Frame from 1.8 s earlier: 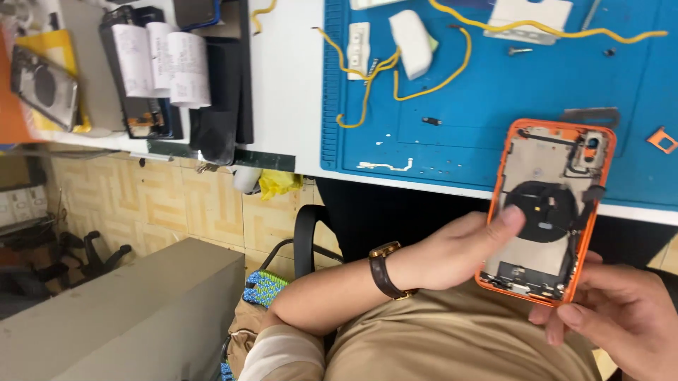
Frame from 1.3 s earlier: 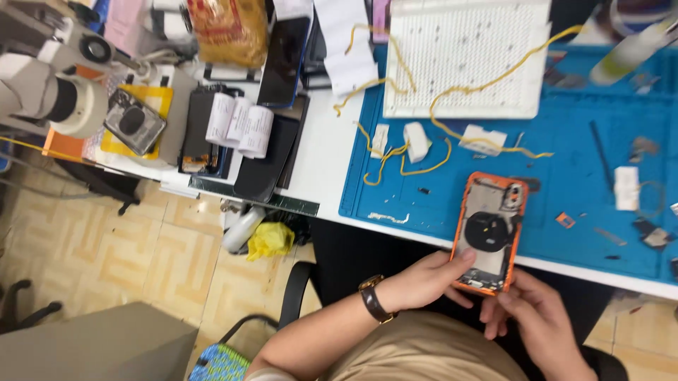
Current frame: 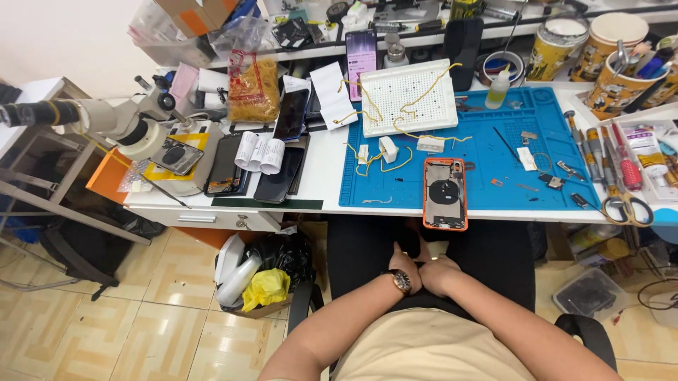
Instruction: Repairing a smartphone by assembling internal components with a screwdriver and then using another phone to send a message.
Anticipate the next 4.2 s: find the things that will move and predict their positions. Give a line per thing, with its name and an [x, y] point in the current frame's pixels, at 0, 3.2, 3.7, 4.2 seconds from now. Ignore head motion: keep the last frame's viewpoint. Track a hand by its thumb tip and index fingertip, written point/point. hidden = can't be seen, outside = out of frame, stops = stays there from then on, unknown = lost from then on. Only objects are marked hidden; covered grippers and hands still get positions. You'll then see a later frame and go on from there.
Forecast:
left hand: [419, 278]/[415, 263] [426, 244]/[423, 237] [419, 241]/[419, 228] [417, 246]/[417, 237]
right hand: [432, 282]/[425, 283] [508, 190]/[512, 199] unknown

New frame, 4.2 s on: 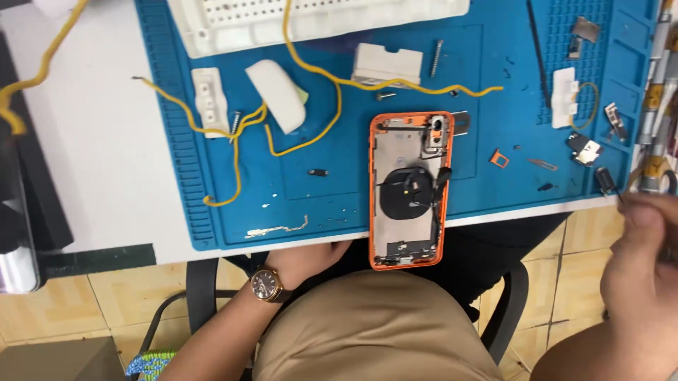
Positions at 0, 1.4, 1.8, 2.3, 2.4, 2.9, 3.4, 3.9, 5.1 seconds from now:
orange phone housing: [409, 190] [409, 190] [403, 179] [396, 181] [398, 180] [395, 179] [394, 180] [397, 183] [413, 194]
small black vibration motor: [605, 181] [476, 269] [389, 250] [373, 257] [373, 256] [372, 256] [376, 257] [386, 257] [391, 255]
left hand: [353, 230]/[349, 206] [355, 264]/[367, 246] [365, 270]/[377, 259] [354, 262]/[361, 271] [356, 264]/[366, 267] [353, 262]/[363, 268] [354, 263]/[362, 267] [344, 282]/[366, 265] [373, 276]/[352, 281]
right hand: [646, 208]/[630, 199] [481, 274]/[483, 260] [400, 256]/[400, 249] [383, 253]/[379, 245] [383, 249]/[381, 242] [381, 250]/[379, 244] [386, 242]/[381, 242] [392, 241]/[388, 239] [393, 236]/[400, 242]

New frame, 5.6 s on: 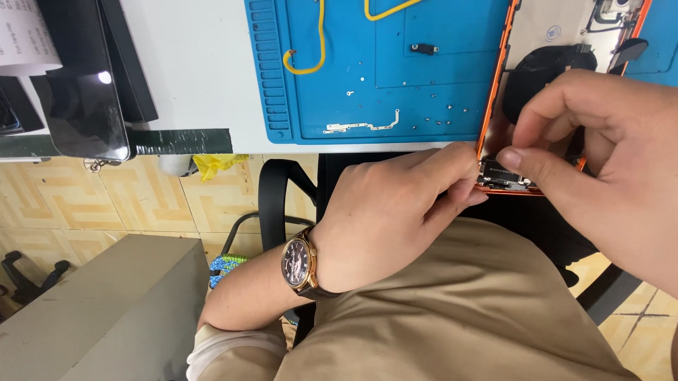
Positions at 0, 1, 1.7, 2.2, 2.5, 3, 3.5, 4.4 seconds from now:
orange phone housing: [561, 74] [556, 72] [555, 73] [550, 74] [551, 76] [544, 77] stops
small black vibration motor: [501, 173] [499, 169] [498, 169] [494, 169] [495, 169] [486, 166] [486, 167] [486, 159]
left hand: [480, 190]/[446, 196] [487, 190]/[480, 100] [490, 190]/[481, 101] [482, 188]/[487, 105] [480, 189]/[483, 107] [479, 191]/[479, 110] stops
right hand: [504, 154]/[517, 147] [504, 147]/[525, 142] [507, 147]/[528, 145] [502, 176]/[510, 154] [503, 183]/[498, 154] [499, 177]/[488, 155] [505, 174]/[491, 156] [515, 162]/[500, 156]

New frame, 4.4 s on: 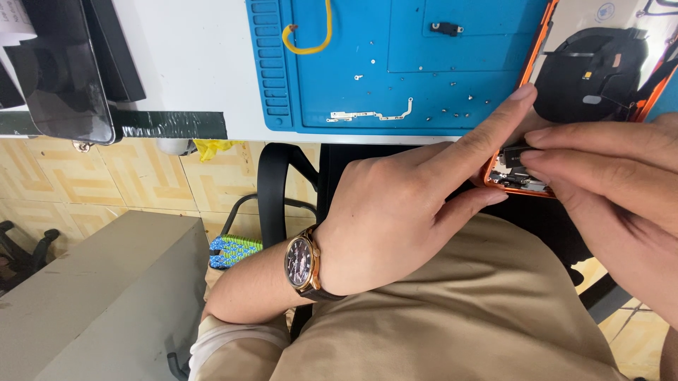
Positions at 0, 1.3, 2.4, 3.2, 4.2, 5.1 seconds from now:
orange phone housing: [595, 65] [590, 67] [591, 68] [583, 80] [578, 88] [594, 90]
small black vibration motor: [515, 158] [516, 157] [515, 168] [529, 166] [523, 172] [528, 175]
left hand: [502, 187]/[516, 105] [495, 186]/[517, 104] [502, 190]/[517, 107] [502, 179]/[536, 130] [501, 172]/[533, 154] [503, 175]/[532, 159]
right hand: [545, 161]/[529, 153] [543, 159]/[521, 156] [524, 188]/[522, 166] [579, 230]/[588, 196] [531, 213]/[540, 180] [534, 221]/[548, 186]

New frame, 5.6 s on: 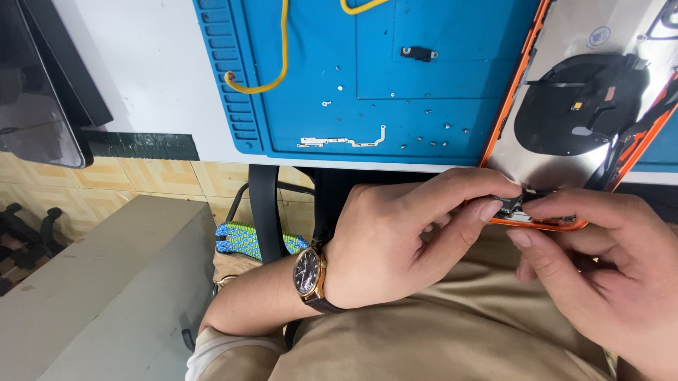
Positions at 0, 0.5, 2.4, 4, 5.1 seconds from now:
orange phone housing: [591, 93] [576, 90] [608, 94] stops
silver precision screwdriver: hidden hidden hidden [650, 114] [652, 298]
left hand: [484, 204]/[506, 190] [492, 204]/[493, 185] [440, 175]/[419, 174] [497, 152]/[510, 114] [399, 347]/[356, 288]
right hand: [520, 235]/[538, 200] [521, 224]/[533, 205] outside [647, 245]/[640, 242] outside/[618, 266]

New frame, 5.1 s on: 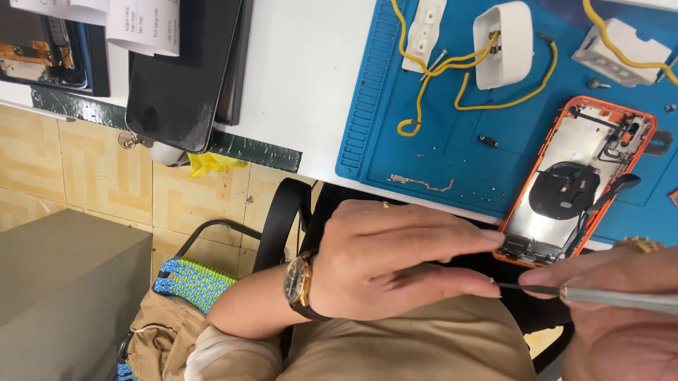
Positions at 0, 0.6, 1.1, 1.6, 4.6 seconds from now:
silver precision screwdriver: [609, 297] [615, 294] [628, 316] [637, 332] hidden
tiny screw: [493, 283] [518, 283] hidden hidden hidden
left hand: [491, 296]/[491, 240] [499, 289]/[512, 269] [511, 329]/[490, 261] [520, 264]/[517, 271] [503, 249]/[520, 271]
right hand: [644, 314]/[584, 285] outside/[589, 284] unknown

